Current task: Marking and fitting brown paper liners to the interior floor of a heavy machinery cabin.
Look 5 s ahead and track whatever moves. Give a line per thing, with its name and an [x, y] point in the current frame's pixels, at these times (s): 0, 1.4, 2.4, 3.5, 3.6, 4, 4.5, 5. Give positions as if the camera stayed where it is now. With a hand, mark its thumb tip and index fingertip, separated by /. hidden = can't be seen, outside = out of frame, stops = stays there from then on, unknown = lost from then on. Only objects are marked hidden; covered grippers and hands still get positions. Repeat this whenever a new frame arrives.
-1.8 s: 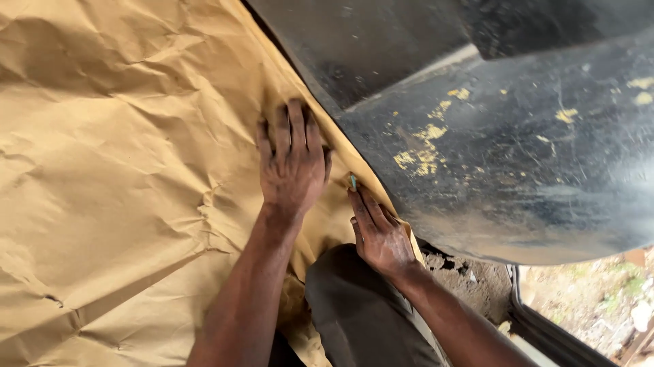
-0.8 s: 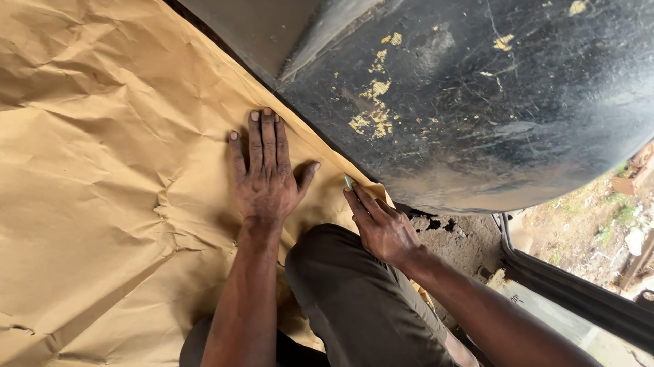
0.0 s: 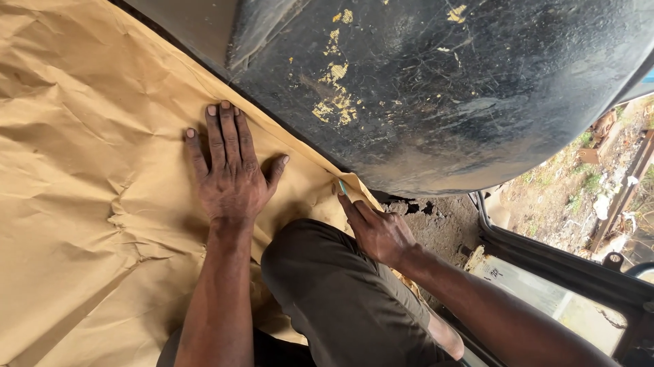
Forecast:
large brown paper sheet: [123, 189] [123, 189] [123, 189] [123, 189] [123, 189] [123, 189] outside outside
light blue pencil: [342, 188] [388, 206] [313, 208] outside outside outside outside outside
left hand: [287, 151]/[235, 107] [289, 152]/[236, 106] [125, 278]/[42, 281] outside outside outside outside outside
right hand: [358, 219]/[344, 192] [402, 231]/[388, 214] [303, 222]/[309, 212] outside outside outside unknown

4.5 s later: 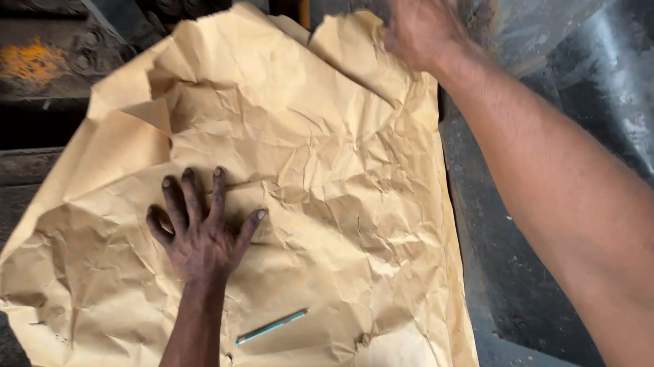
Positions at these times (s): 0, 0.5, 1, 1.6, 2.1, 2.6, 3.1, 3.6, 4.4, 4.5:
large brown paper sheet: [271, 199] [268, 204] [264, 204] [268, 208] [268, 208] [294, 208] [308, 202] [365, 200] [357, 248] [371, 255]
left hand: [261, 212]/[217, 169] [261, 215]/[214, 174] [262, 211]/[221, 167] [277, 197]/[208, 164] [271, 197]/[199, 177] [340, 68]/[304, 17] [338, 85]/[310, 67] [439, 216]/[445, 205] [465, 269]/[465, 260] [509, 246]/[484, 220]
right hand: [385, 41]/[392, 15] [335, 49]/[341, 4] [372, 69]/[385, 59] [346, 215]/[341, 195] [351, 185]/[375, 147] [345, 198]/[370, 157] [349, 198]/[369, 155] [376, 183]/[377, 175] [457, 237]/[458, 223] [425, 228]/[435, 203]

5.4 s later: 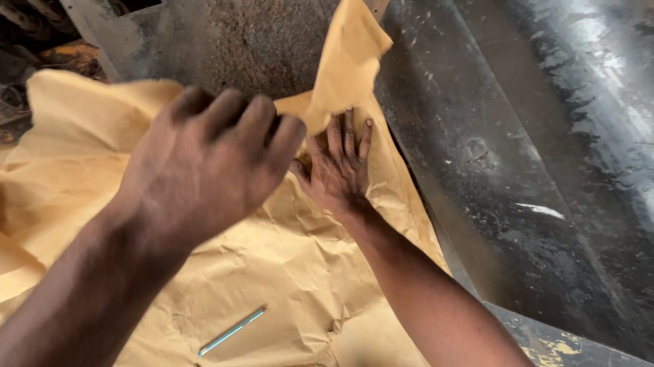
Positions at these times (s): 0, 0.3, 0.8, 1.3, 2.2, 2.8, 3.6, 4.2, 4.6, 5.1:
large brown paper sheet: [225, 250] [241, 221] [223, 207] [228, 207] [258, 210] [213, 199] [221, 202] [244, 217] [244, 212] [235, 229]
left hand: [253, 127]/[257, 133] [277, 170]/[277, 160] [355, 165]/[338, 142] [382, 130]/[366, 77] [389, 93]/[363, 50] [378, 95]/[354, 50] [367, 89]/[351, 38] [149, 251]/[117, 222] [135, 162]/[101, 138] [135, 177]/[89, 148]
right hand: [288, 161]/[310, 118] [306, 142]/[325, 118] [331, 123]/[330, 111] [398, 170]/[389, 155] [333, 129]/[354, 97] [291, 110]/[313, 58] [357, 198]/[358, 179] [318, 188]/[326, 141] [323, 190]/[335, 142] [357, 177]/[334, 157]

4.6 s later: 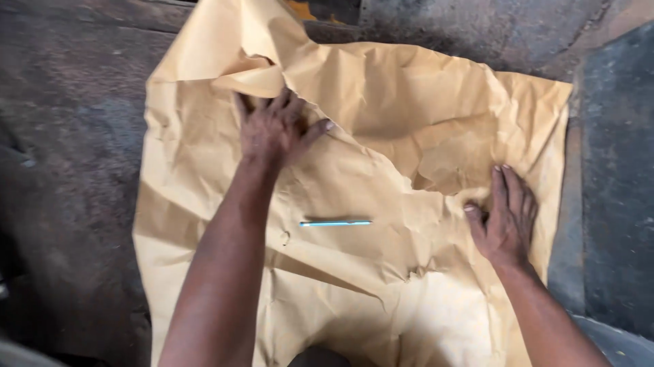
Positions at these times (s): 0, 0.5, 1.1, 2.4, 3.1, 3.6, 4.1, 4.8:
large brown paper sheet: [347, 199] [332, 210] [327, 209] [341, 217] [341, 217] [344, 235] stops
left hand: [331, 125]/[302, 96] [319, 137]/[289, 100] [300, 133]/[287, 102] [31, 74]/[66, 59] [127, 80]/[129, 71] [103, 97]/[94, 93] [412, 185]/[380, 139] [410, 213]/[395, 150]
right hand: [465, 208]/[496, 171] [497, 208]/[485, 183] [445, 200]/[453, 154] [445, 207]/[450, 159] [445, 210]/[451, 162] [455, 207]/[457, 161] [454, 195]/[464, 154] [466, 229]/[476, 190]

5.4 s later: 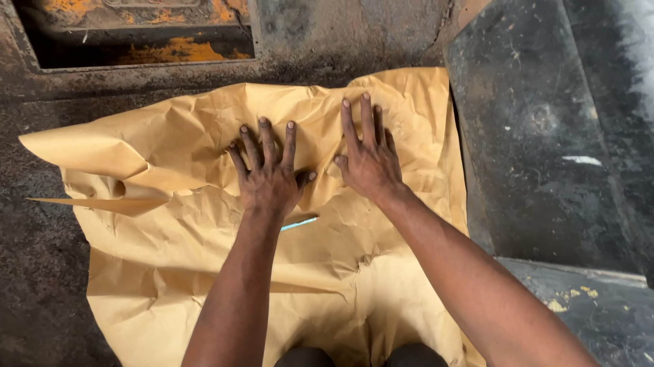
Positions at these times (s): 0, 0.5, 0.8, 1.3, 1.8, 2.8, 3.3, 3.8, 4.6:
large brown paper sheet: [286, 214] [286, 214] [291, 206] [295, 202] [276, 200] [279, 207] [274, 206] [266, 210] [270, 212]
left hand: [317, 173]/[291, 123] [34, 154]/outside [46, 149]/[62, 145] [46, 146]/[21, 142] outside outside/[7, 135] [11, 95]/outside outside [1, 112]/[11, 117]
right hand: [338, 157]/[347, 99] [341, 158]/[351, 112] [345, 153]/[356, 106] [342, 154]/[355, 108] [318, 181]/[311, 133] [316, 114]/[330, 57] [310, 112]/[328, 57] [307, 115]/[329, 59] [310, 113]/[308, 75]

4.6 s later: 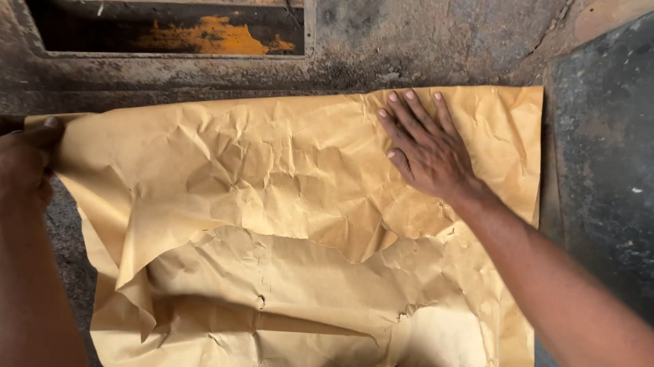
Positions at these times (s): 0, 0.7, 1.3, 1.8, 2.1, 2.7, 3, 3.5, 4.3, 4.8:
large brown paper sheet: [307, 229] [317, 217] [309, 217] [333, 224] [336, 225] [340, 225] [334, 225] [337, 223] [323, 215] [325, 219]
left hand: [53, 117]/[62, 121] [66, 83]/[40, 85] [394, 168]/[395, 114] [368, 117]/[348, 69] [355, 129]/[319, 83] [338, 135]/[293, 91] [323, 117]/[267, 73] [54, 106]/[82, 121] outside [32, 103]/[41, 103]
right hand: [386, 150]/[386, 106] [371, 148]/[382, 91] [366, 141]/[380, 90] [371, 146]/[386, 90] [372, 145]/[386, 91] [372, 149]/[387, 93] [370, 147]/[385, 91] stops

